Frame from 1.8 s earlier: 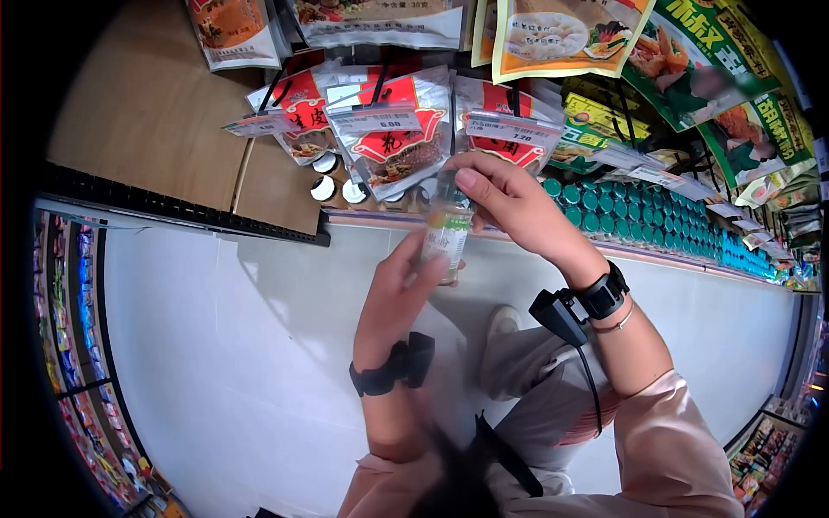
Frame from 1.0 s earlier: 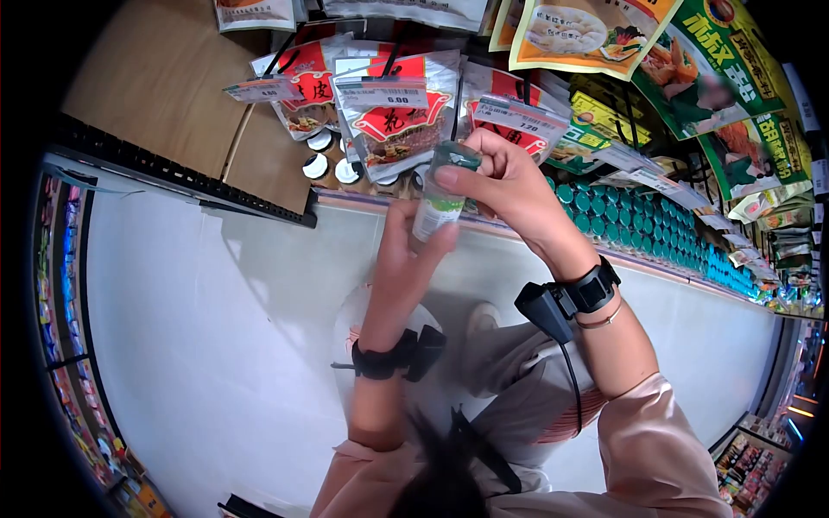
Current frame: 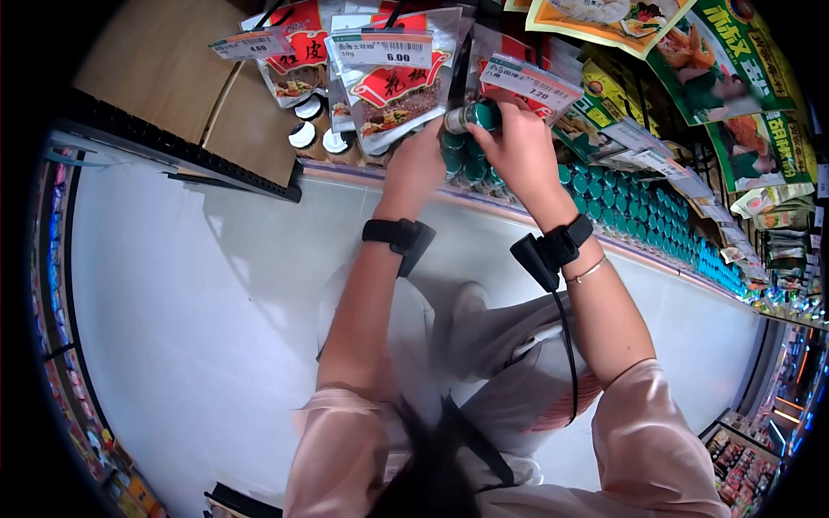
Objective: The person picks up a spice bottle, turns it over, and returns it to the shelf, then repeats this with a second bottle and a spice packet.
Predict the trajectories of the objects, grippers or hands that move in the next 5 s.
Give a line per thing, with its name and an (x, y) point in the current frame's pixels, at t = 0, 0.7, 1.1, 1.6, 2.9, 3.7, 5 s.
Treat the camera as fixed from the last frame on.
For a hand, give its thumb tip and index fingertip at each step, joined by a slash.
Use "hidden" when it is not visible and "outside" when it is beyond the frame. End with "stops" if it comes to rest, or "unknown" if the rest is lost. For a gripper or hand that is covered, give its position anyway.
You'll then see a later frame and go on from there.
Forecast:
left hand: (437, 151)/(443, 123) (450, 174)/(454, 156) (451, 172)/(459, 150) (449, 174)/(458, 146) (448, 175)/(458, 146) (442, 171)/(453, 142) (501, 163)/(507, 140)
right hand: (475, 128)/(490, 95) (456, 124)/(454, 108) (468, 137)/(465, 126) (466, 129)/(463, 111) (468, 129)/(464, 111) (480, 109)/(482, 102) (489, 153)/(485, 144)

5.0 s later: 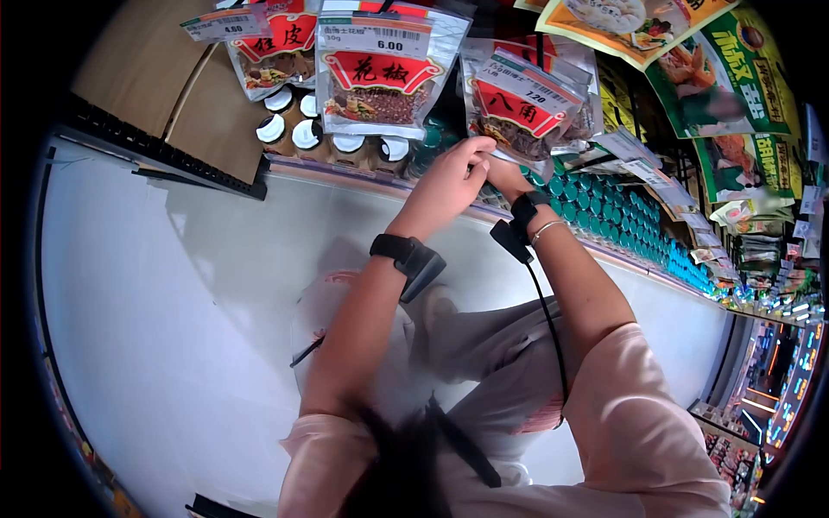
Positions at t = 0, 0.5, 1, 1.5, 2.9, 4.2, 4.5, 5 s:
green-capped spice bottle: hidden hidden (513, 173) (486, 210) (446, 237) (448, 224) (503, 144) (483, 134)
left hand: (484, 165)/(491, 141) (519, 185)/(509, 139) (492, 165)/(466, 120) (477, 214)/(491, 213) (408, 229)/(436, 225) (418, 217)/(452, 225) (442, 173)/(439, 155) (458, 189)/(464, 155)
right hand: (467, 153)/(463, 144) (481, 165)/(487, 152) (506, 207)/(507, 190) (493, 283)/(487, 276) (447, 220)/(434, 194) (479, 211)/(463, 176) (509, 160)/(527, 132) (489, 150)/(495, 118)

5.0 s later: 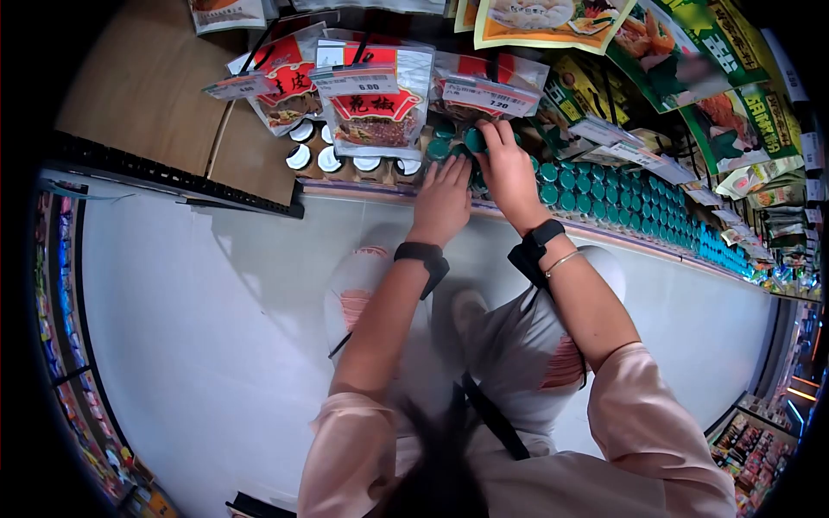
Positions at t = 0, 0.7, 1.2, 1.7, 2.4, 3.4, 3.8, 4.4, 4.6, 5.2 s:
left hand: (466, 193)/(468, 161) (466, 198)/(466, 163) (466, 198)/(465, 163) (464, 201)/(464, 163) (459, 199)/(461, 164) (422, 202)/(414, 170) (428, 205)/(419, 175) (440, 208)/(432, 181) (443, 207)/(429, 176) (451, 216)/(434, 177)
right hand: (484, 155)/(483, 126) (480, 144)/(475, 131) (476, 141)/(471, 127) (472, 151)/(464, 128) (481, 157)/(478, 135) (461, 137)/(472, 121) (459, 139)/(469, 121) (464, 174)/(477, 180) (466, 189)/(478, 190) (466, 231)/(467, 218)

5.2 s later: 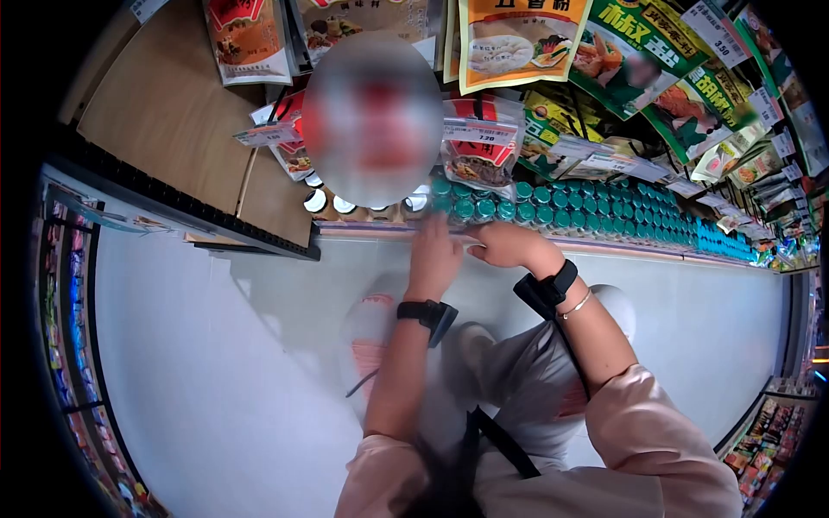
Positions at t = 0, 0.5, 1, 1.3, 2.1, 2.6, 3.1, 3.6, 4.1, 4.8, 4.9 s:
brown spice jar with black and white lid: (414, 206) (414, 206) (412, 208) (407, 210) (408, 265) (394, 242) (398, 240) (396, 237) (385, 234) (374, 237) (376, 254)
left hand: (458, 242)/(439, 210) (375, 271)/(372, 250) (304, 351)/(308, 329) (336, 407)/(339, 384) (383, 253)/(369, 218) (419, 280)/(387, 228) (411, 277)/(382, 225) (422, 274)/(379, 217) (400, 261)/(371, 221) (371, 269)/(376, 225) (351, 285)/(390, 239)
right hand: (473, 253)/(472, 243) (431, 211)/(428, 206) (414, 211)/(415, 203) (411, 210)/(410, 199) (422, 261)/(411, 232) (394, 224)/(385, 200) (408, 216)/(387, 184) (384, 213)/(368, 191) (377, 203)/(365, 188) (383, 199)/(367, 194) (388, 214)/(365, 212)

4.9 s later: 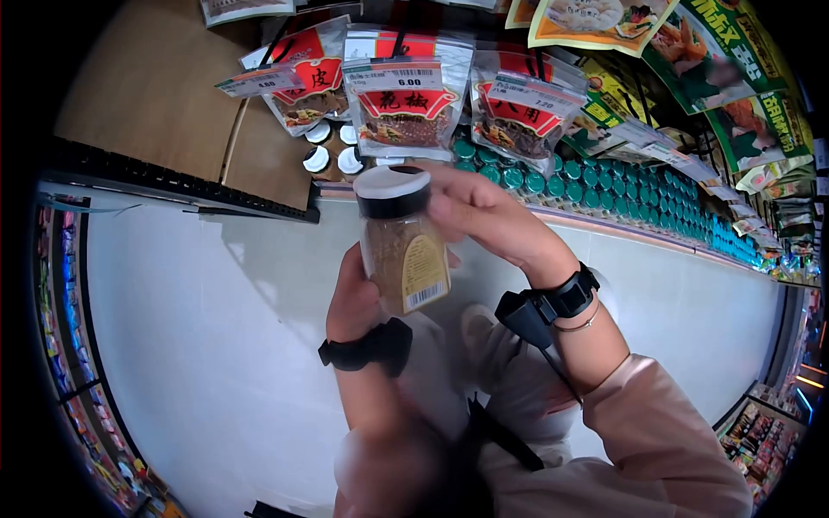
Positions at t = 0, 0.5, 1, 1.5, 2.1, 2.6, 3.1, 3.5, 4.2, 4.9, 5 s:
brown spice jar with black and white lid: (403, 242) (419, 205) (422, 216) (422, 209) (427, 175) (426, 172) (430, 173) (431, 172) (430, 175) hidden hidden
red and silver Sichuan peppercorn packet: (403, 105) (403, 105) (403, 105) (403, 105) (403, 105) (403, 105) (403, 105) (403, 105) (403, 105) (398, 130) (396, 130)
left hand: (370, 285)/(414, 216) (404, 220)/(400, 185) (370, 200)/(407, 189) (415, 238)/(398, 201) (425, 197)/(427, 173) (423, 199)/(410, 161) (433, 200)/(418, 164) (437, 200)/(419, 163) (373, 169)/(381, 161) (371, 170)/(376, 155) (368, 171)/(374, 153)
right hand: (424, 193)/(388, 185) (427, 183)/(423, 153) (424, 198)/(424, 167) (424, 210)/(443, 187) (417, 180)/(444, 155) (432, 178)/(446, 158) (435, 179)/(449, 160) (434, 180)/(448, 166) (438, 161)/(447, 163) (420, 162)/(422, 150) (422, 165)/(423, 147)

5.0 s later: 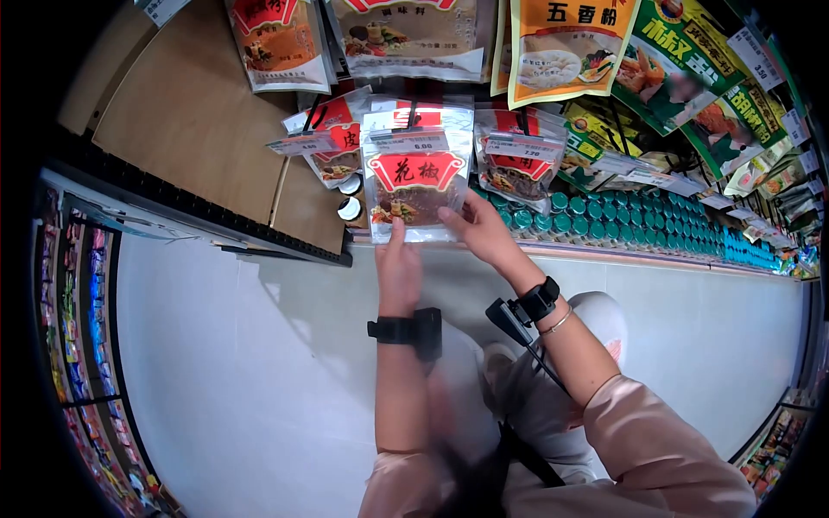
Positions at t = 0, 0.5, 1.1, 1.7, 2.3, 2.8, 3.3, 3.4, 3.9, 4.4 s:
red and silver Sichuan peppercorn packet: (416, 184) (406, 225) (388, 231) (381, 209) (439, 242) (431, 166) (427, 153) (426, 149) (416, 140) (418, 140)
left hand: (394, 219)/(399, 203) (355, 245)/(351, 230) (381, 248)/(381, 231) (360, 246)/(366, 239) (417, 260)/(415, 250) (375, 143)/(369, 132) (363, 151)/(363, 136) (364, 152)/(363, 135) (379, 151)/(361, 122) (403, 168)/(390, 127)
right hand: (439, 212)/(439, 197) (428, 227)/(430, 234) (414, 217)/(431, 201) (419, 222)/(426, 223) (456, 193)/(469, 179) (447, 152)/(446, 146) (426, 131)/(429, 136) (423, 129)/(429, 133) (408, 141)/(416, 137) (425, 125)/(432, 120)

